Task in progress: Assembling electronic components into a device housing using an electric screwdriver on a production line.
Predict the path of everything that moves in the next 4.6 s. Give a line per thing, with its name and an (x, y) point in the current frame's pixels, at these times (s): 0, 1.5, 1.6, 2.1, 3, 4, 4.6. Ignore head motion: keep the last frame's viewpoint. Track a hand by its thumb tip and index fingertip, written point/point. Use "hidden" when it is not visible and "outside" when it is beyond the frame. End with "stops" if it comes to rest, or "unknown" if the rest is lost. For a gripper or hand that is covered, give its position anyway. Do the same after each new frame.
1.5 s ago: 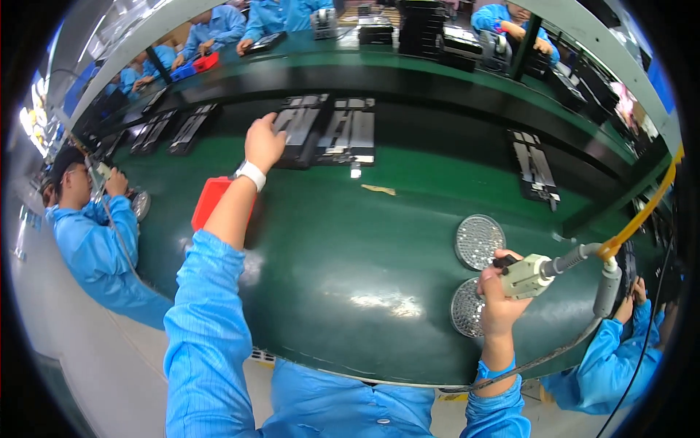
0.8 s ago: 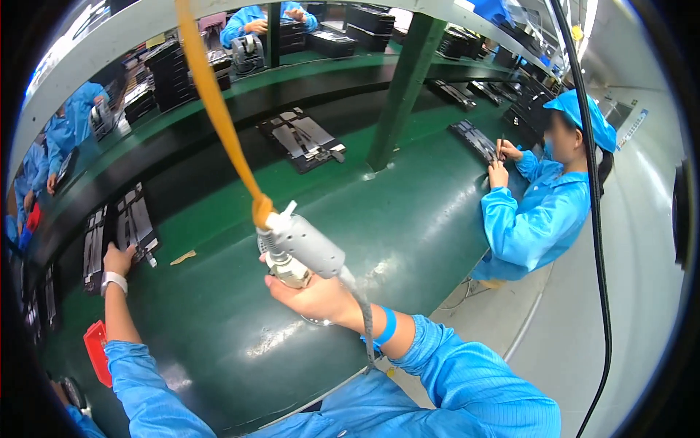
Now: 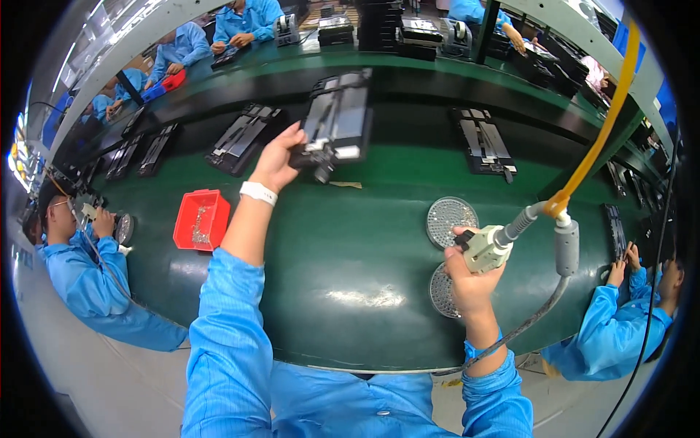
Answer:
pale green electric screwdriver: (486, 249) (512, 271) (515, 272) (516, 270) (517, 269) (471, 272) (527, 277)
black tablet housing with silver panel: (334, 118) (368, 242) stops
left hand: (301, 134)/(307, 123) (378, 304)/(388, 294) (382, 307)/(388, 297) stops
right hand: (450, 249)/(458, 232) (468, 271)/(480, 252) (470, 272)/(481, 255) (469, 270)/(481, 255) (471, 269)/(481, 255) (419, 276)/(423, 256) (487, 271)/(495, 251)

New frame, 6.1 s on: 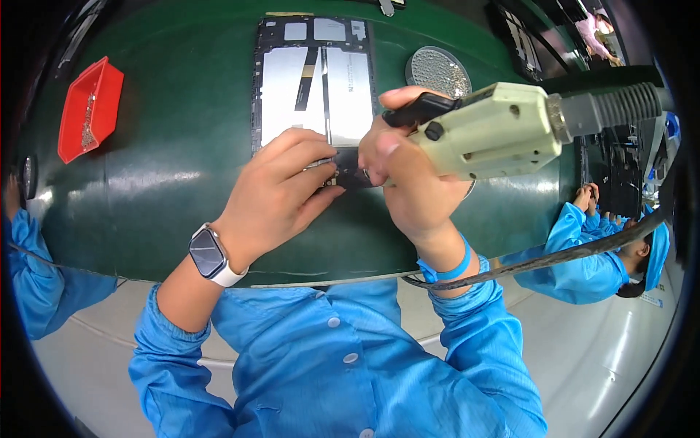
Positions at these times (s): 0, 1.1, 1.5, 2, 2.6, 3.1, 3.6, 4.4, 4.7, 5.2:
pale green electric screwdriver: (487, 134) (538, 147) (544, 154) (541, 146) (532, 145) (517, 172) (504, 174) (521, 163) (530, 161) (532, 186)
black tablet housing with silver panel: (314, 99) (314, 100) (325, 95) (332, 93) (325, 89) (278, 0) outside outside stops
black tablet housing with silver panel: (425, 3) (425, 3) (425, 3) (425, 3) (425, 3) (425, 3) (425, 3) outside outside (333, 100)
left hand: (329, 192)/(329, 170) (330, 194)/(335, 173) (327, 192)/(334, 178) (332, 191)/(336, 172) (284, 187)/(271, 145) (146, 76)/(166, 53) (123, 5)/outside outside outside (248, 151)/(244, 117)
right hand: (387, 136)/(393, 93) (463, 121)/(467, 77) (476, 132)/(486, 95) (470, 125)/(486, 93) (455, 125)/(486, 99) (453, 152)/(476, 123) (444, 152)/(468, 125) (461, 142)/(480, 116) (469, 146)/(489, 121) (472, 168)/(488, 145)

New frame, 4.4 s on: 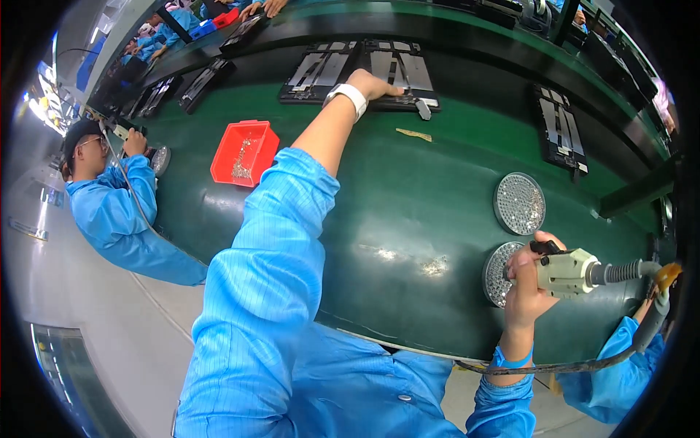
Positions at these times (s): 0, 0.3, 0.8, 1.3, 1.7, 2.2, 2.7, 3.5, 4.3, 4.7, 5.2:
pale green electric screwdriver: (565, 272) (575, 270) (574, 293) (574, 292) (578, 297) (573, 271) (536, 256) (591, 268) (576, 264) (556, 250) (514, 248)
black tablet housing with silver panel: (399, 74) (488, 151) (442, 210) (430, 201) (428, 203) (425, 203) (423, 203) (427, 205) (424, 204) (425, 202) (429, 200)
left hand: (400, 88)/(374, 85) (398, 112)/(392, 106) (370, 228)/(373, 203) (421, 272)/(434, 265) (430, 279)/(443, 269) (436, 275)/(440, 270) (425, 278)/(436, 267) (428, 278)/(438, 271) (425, 279)/(436, 270) (412, 280)/(427, 268) (414, 283)/(429, 268)
right hand: (520, 253)/(539, 232) (526, 256)/(547, 236) (528, 275)/(544, 257) (533, 274)/(545, 256) (534, 276)/(552, 257) (511, 254)/(527, 224) (477, 245)/(488, 222) (552, 248)/(564, 227) (539, 247)/(549, 234) (498, 237)/(506, 201) (448, 242)/(459, 221)

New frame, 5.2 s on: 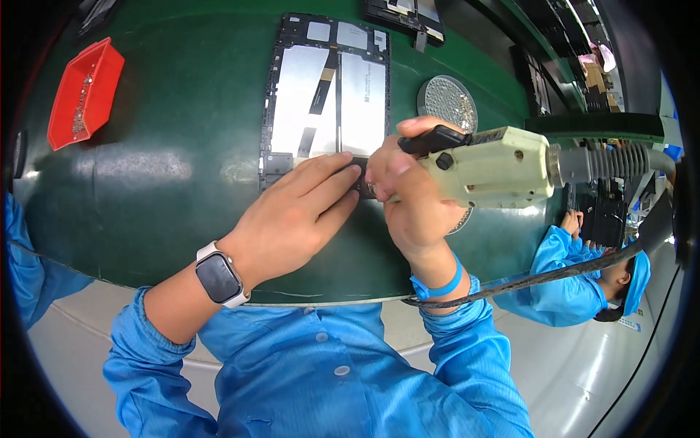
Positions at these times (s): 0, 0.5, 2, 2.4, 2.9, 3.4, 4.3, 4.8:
pale green electric screwdriver: (488, 169) (478, 161) (531, 190) (511, 191) (514, 192) (515, 193) (494, 193) (532, 175)
black tablet housing with silver panel: (329, 102) (336, 106) (327, 104) (262, 51) (271, 54) (255, 43) outside outside
black tablet housing with silver panel: (406, 16) (406, 16) (406, 16) (406, 16) (406, 16) (406, 16) (406, 16) outside
left hand: (332, 217)/(349, 192) (342, 204)/(349, 178) (271, 198)/(268, 160) (192, 142)/(183, 107) (214, 153)/(198, 83) (176, 111)/(160, 81) outside outside
right hand: (385, 159)/(401, 127) (389, 154)/(405, 119) (469, 172)/(491, 146) (451, 175)/(484, 148) (462, 173)/(482, 147) (463, 173)/(483, 147) (450, 176)/(472, 151) (482, 158)/(502, 143)

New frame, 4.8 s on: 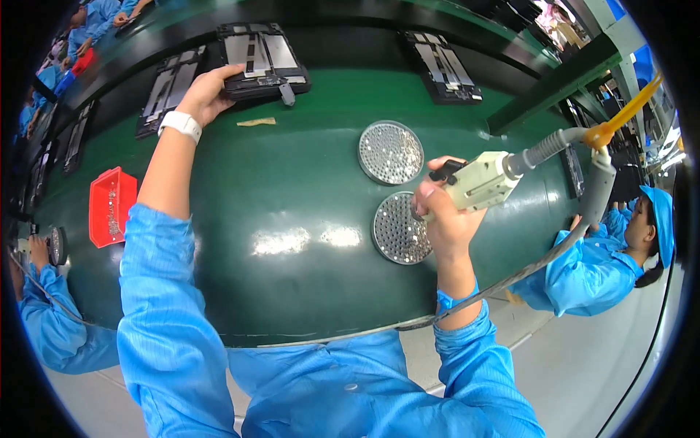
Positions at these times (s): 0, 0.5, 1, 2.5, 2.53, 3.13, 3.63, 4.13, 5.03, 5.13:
pale green electric screwdriver: (479, 183) (477, 179) (478, 181) (416, 193) (418, 193) (405, 199) (475, 134) (484, 178) (475, 175) (474, 175)
black tablet housing with silver panel: (260, 62) (290, 172) (288, 178) (277, 176) (279, 174) (279, 179) (282, 179) stops
left hand: (241, 68)/(241, 75) (243, 201)/(250, 186) (289, 261)/(304, 249) (312, 252)/(318, 235) (313, 253)/(319, 234) (312, 255)/(319, 240) (315, 254)/(319, 243) (315, 254)/(318, 244) (301, 255)/(306, 241) (296, 248)/(298, 235)
right hand: (419, 188)/(439, 164) (424, 178)/(439, 155) (430, 179)/(437, 161) (345, 206)/(353, 175) (345, 205)/(354, 175) (343, 212)/(351, 182) (426, 133)/(434, 119) (434, 172)/(440, 152) (418, 167)/(429, 145) (402, 175)/(418, 147)

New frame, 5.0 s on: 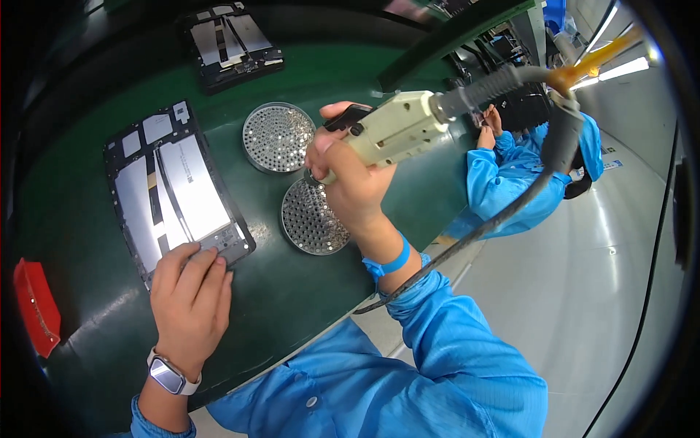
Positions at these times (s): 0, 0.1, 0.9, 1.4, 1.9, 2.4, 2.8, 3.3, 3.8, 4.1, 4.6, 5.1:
pale green electric screwdriver: (392, 131) (395, 132) (300, 202) (333, 162) (400, 139) (395, 147) (389, 147) (390, 149) (380, 153) (379, 154) (375, 138) (369, 153)
black tablet housing with silver panel: (175, 192) (173, 195) (157, 217) (167, 207) (177, 199) (182, 196) (180, 200) (182, 197) (135, 226) (85, 212) (63, 112) (53, 124)
left hand: (221, 278)/(221, 262) (213, 273)/(210, 258) (215, 272)/(211, 262) (224, 274)/(221, 258) (220, 275)/(215, 264) (221, 274)/(217, 262) (224, 276)/(219, 260) (222, 279)/(208, 253) (166, 310)/(151, 292) (114, 288)/(100, 271) (82, 142)/(75, 141) (122, 118)/(99, 101)
right hand: (322, 138)/(331, 109) (307, 152)/(319, 114) (223, 239)/(210, 205) (238, 205)/(231, 156) (314, 159)/(327, 123) (318, 161)/(327, 123) (316, 162)/(323, 125) (316, 164)/(323, 124) (312, 169)/(324, 129) (318, 173)/(326, 137) (313, 157)/(329, 123) (311, 164)/(318, 129)

